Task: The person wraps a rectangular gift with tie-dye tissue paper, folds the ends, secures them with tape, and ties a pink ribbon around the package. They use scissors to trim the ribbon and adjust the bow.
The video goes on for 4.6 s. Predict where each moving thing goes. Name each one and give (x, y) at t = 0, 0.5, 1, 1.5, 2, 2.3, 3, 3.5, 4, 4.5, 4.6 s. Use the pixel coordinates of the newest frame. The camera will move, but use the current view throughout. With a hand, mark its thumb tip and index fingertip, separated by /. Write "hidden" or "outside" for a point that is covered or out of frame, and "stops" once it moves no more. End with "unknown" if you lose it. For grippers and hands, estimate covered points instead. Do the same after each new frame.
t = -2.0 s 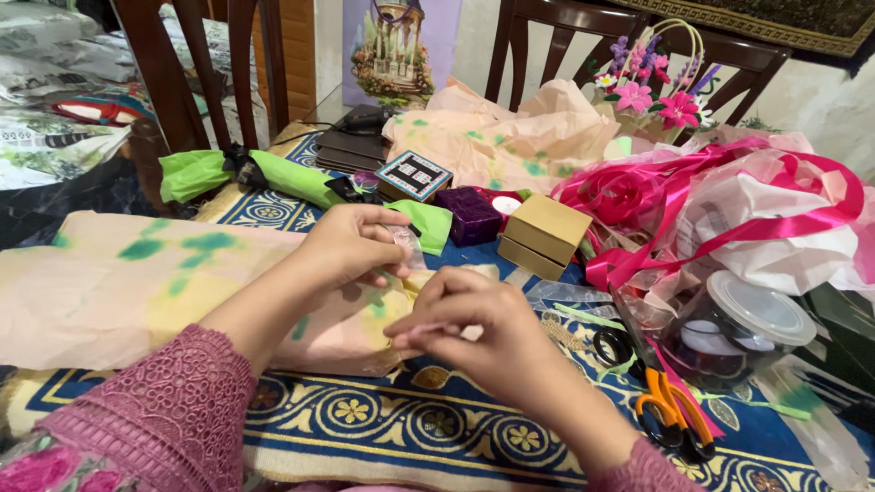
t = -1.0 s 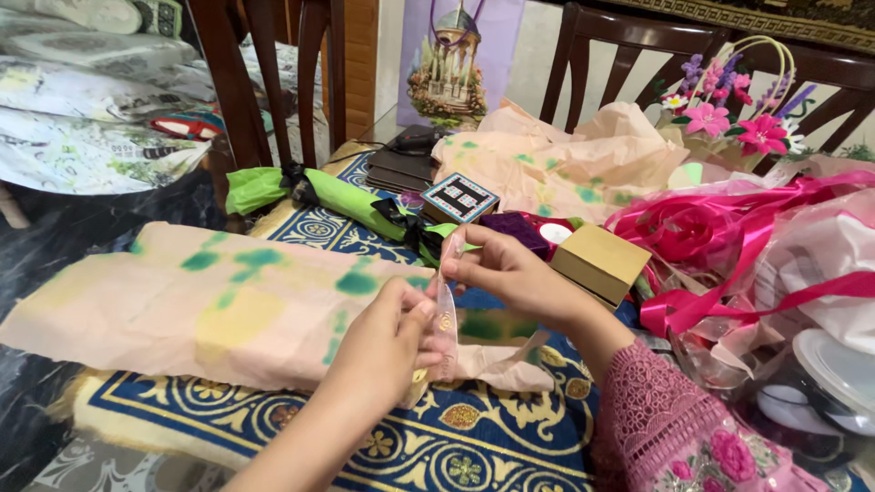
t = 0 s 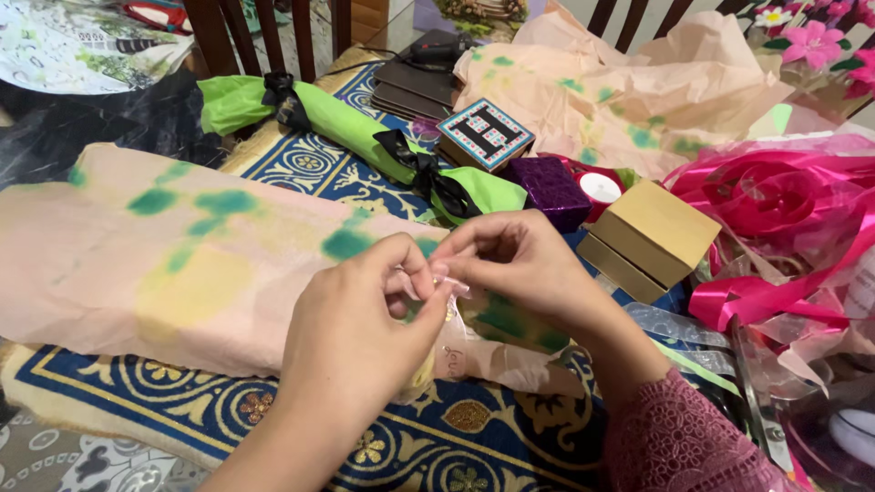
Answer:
gift wrapped in tie-dye tissue paper: (226, 273) (226, 273) (226, 273) (226, 273) (226, 273) (226, 273) (226, 273) (242, 280) (242, 287) (170, 312) (170, 312)
sheer pale pink ribbon with gold lettering: (450, 312) (443, 308) (447, 312) (441, 329) (458, 318) (459, 317) (454, 317) (479, 330) (466, 333) (451, 337) (451, 337)
left hand: (447, 291)/(419, 290) (431, 289)/(407, 301) (424, 291)/(394, 293) (429, 295)/(419, 291) (414, 308)/(407, 297) (410, 324)/(393, 309) (355, 352)/(347, 335) (469, 343)/(485, 307) (466, 350)/(466, 323) (400, 315)/(389, 272) (398, 326)/(384, 279)
right hand: (450, 269)/(443, 268) (466, 294)/(449, 280) (477, 290)/(452, 276) (470, 313)/(458, 290) (509, 296)/(504, 285) (514, 280)/(505, 276) (529, 282)/(509, 276) (527, 370)/(512, 329) (527, 415)/(501, 392) (565, 282)/(536, 268) (544, 270)/(516, 258)

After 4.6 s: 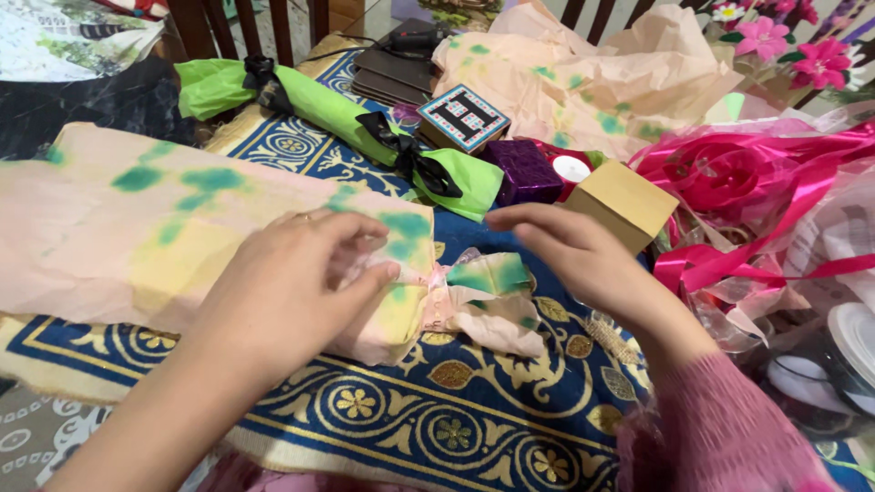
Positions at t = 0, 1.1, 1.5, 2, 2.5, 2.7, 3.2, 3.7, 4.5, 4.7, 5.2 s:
gift wrapped in tie-dye tissue paper: (219, 235) (219, 235) (219, 235) (219, 235) (219, 235) (219, 235) (219, 235) (143, 275) (218, 321) (254, 297) (254, 297)
sheer pale pink ribbon with gold lettering: (436, 287) (431, 282) (427, 283) (431, 291) (431, 291) (431, 291) (431, 291) (431, 291) (431, 291) (431, 291) (445, 217)
orange-handled scissors: (724, 406) (724, 406) (724, 406) (724, 406) (724, 406) (724, 406) (724, 406) (724, 406) (724, 406) (719, 391) (712, 367)
left hand: (389, 276)/(375, 238) (330, 272)/(321, 288) (315, 265)/(308, 283) (275, 242)/(261, 208) (377, 306)/(383, 229) (228, 227)/(171, 155) (29, 262)/outside (151, 244)/(160, 260) (284, 374)/(295, 383) (250, 384)/(292, 444) (382, 210)/(379, 236)
right hand: (519, 233)/(494, 225) (489, 267)/(476, 253) (501, 273)/(478, 256) (525, 236)/(518, 220) (584, 254)/(572, 234) (624, 249)/(614, 231) (453, 365)/(438, 363) (415, 342)/(405, 352) (545, 284)/(505, 297) (601, 352)/(607, 331) (687, 403)/(736, 370)

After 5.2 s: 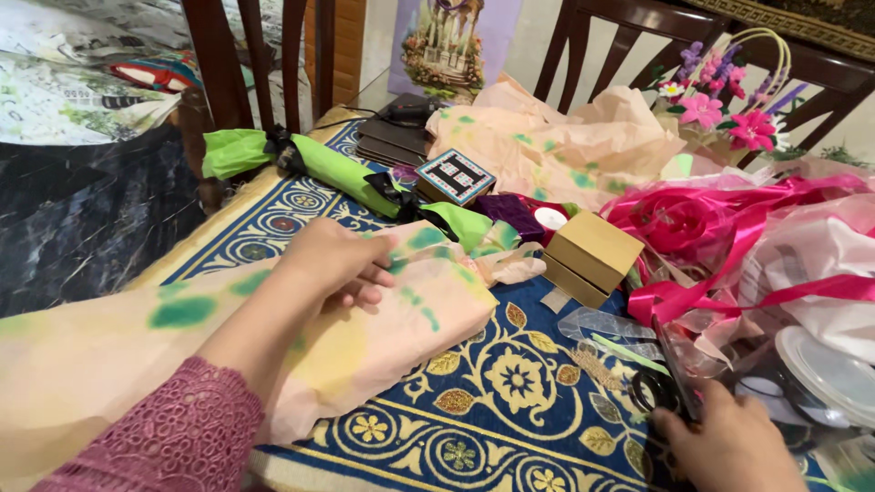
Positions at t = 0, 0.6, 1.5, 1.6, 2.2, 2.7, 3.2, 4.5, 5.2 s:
sheer pale pink ribbon with gold lettering: (444, 251) (455, 232) (508, 225) (513, 229) (512, 240) (508, 242) (509, 244) hidden (431, 276)
orange-handled scissors: (680, 383) (696, 422) (717, 374) (688, 362) (604, 299) (591, 295) (590, 299) (678, 421) (682, 466)
left hand: (391, 246)/(388, 268) (416, 223)/(417, 205) (500, 216)/(504, 215) (505, 219)/(508, 221) (505, 235)/(508, 243) (504, 231)/(506, 243) (502, 236)/(506, 242) (501, 265)/(515, 234) (223, 251)/(226, 261)
right hand: (663, 419)/(703, 387) (701, 464)/(729, 455) (712, 438)/(717, 413) (684, 416)/(688, 393) (617, 346)/(607, 345) (602, 342)/(596, 341) (602, 344)/(594, 344) (693, 473)/(707, 416) (491, 374)/(487, 387)

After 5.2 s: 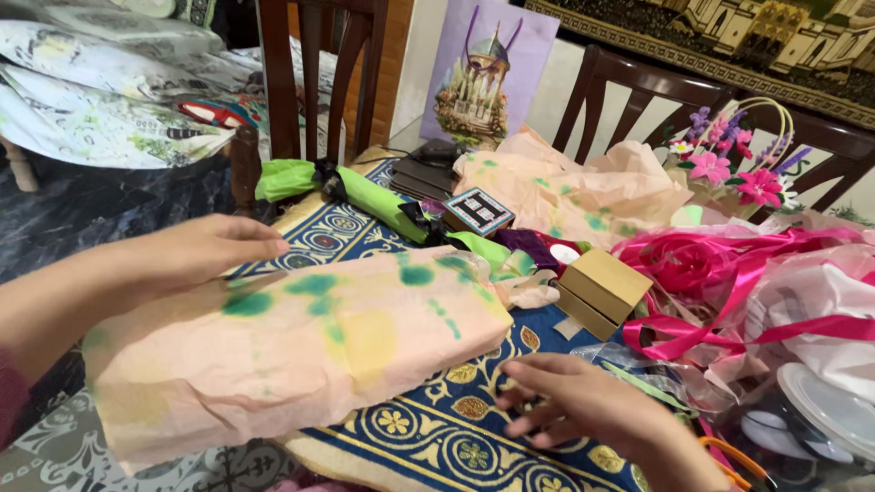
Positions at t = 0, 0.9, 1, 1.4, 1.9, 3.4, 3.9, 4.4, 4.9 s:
gift wrapped in tie-dye tissue paper: (314, 335) (315, 341) (315, 345) (314, 348) (320, 345) (358, 272) (352, 307) (370, 306) (361, 298)
left hand: (287, 248)/(284, 259) (363, 279)/(356, 289) (358, 278)/(351, 291) (347, 284)/(341, 285) (349, 265)/(352, 283) (313, 264)/(299, 288) (319, 314)/(324, 323) (373, 380)/(370, 311) (410, 369)/(392, 259)
right hand: (513, 365)/(507, 381) (482, 332)/(462, 344) (491, 326)/(465, 345) (483, 323)/(458, 342) (482, 327)/(462, 340) (534, 292)/(495, 280) (633, 315)/(614, 302) (550, 364)/(537, 360) (434, 419)/(435, 357)

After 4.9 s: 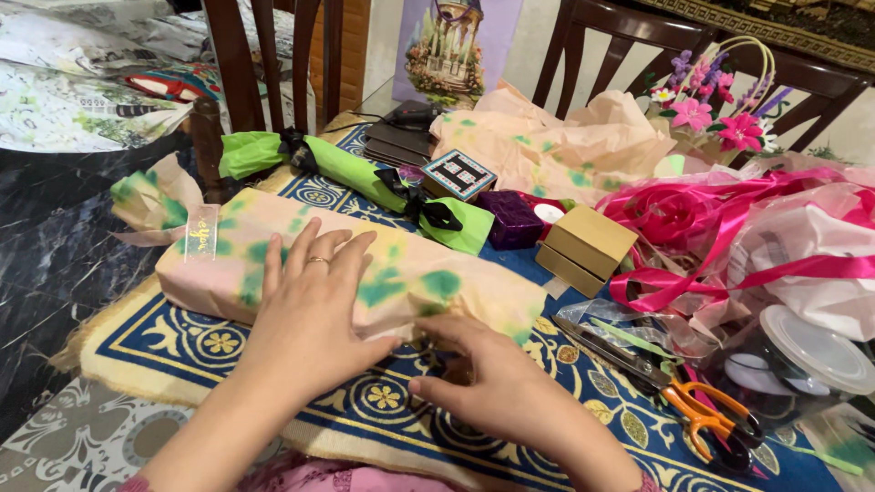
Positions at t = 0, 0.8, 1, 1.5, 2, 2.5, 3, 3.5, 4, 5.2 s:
gift wrapped in tie-dye tissue paper: (342, 273) (339, 272) (338, 270) (333, 271) (318, 268) (322, 266) (328, 256) (326, 260) (328, 265) (328, 267)
left hand: (393, 341)/(367, 230) (382, 325)/(344, 230) (385, 332)/(350, 283) (386, 361)/(381, 325) (385, 369)/(379, 315) (384, 366)/(378, 306) (380, 349)/(384, 273) (374, 327)/(367, 253) (375, 338)/(380, 292) (392, 313)/(379, 295)
right hand: (419, 388)/(418, 327) (418, 357)/(408, 336) (433, 330)/(423, 278) (455, 211)/(456, 205) (403, 266)/(420, 266) (399, 263)/(402, 269) (485, 240)/(482, 220) (411, 330)/(402, 269) (545, 316)/(563, 259) (516, 332)/(542, 273)

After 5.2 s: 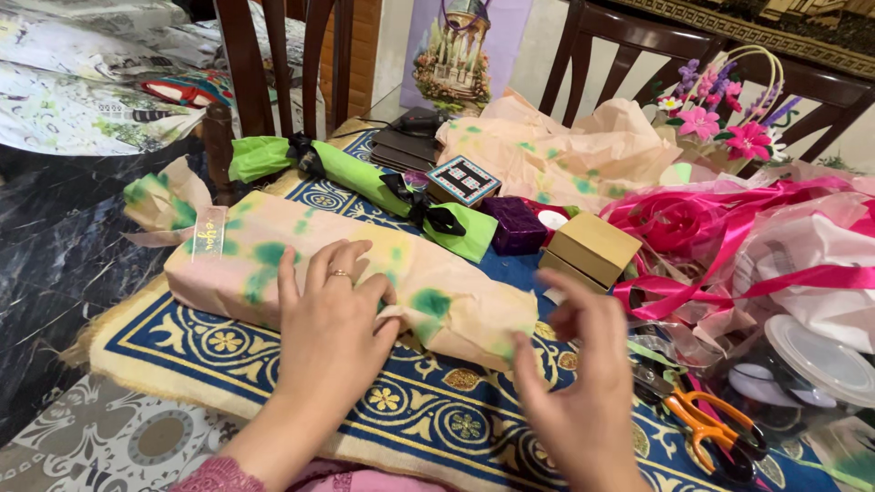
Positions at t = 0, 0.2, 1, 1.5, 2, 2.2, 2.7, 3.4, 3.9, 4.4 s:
left hand: (398, 320)/(385, 302) (395, 316)/(384, 292) (382, 329)/(375, 309) (394, 316)/(392, 279) (384, 316)/(365, 250) (384, 312)/(359, 246) (384, 312)/(358, 245) (390, 344)/(378, 333) (379, 311)/(353, 250) (380, 303)/(341, 240)
right hand: (522, 342)/(548, 283) (437, 370)/(430, 315) (404, 335)/(404, 316) (406, 314)/(417, 310) (395, 307)/(408, 295) (394, 315)/(403, 303) (383, 369)/(390, 302) (393, 373)/(389, 310) (387, 369)/(382, 311) (412, 342)/(394, 317)

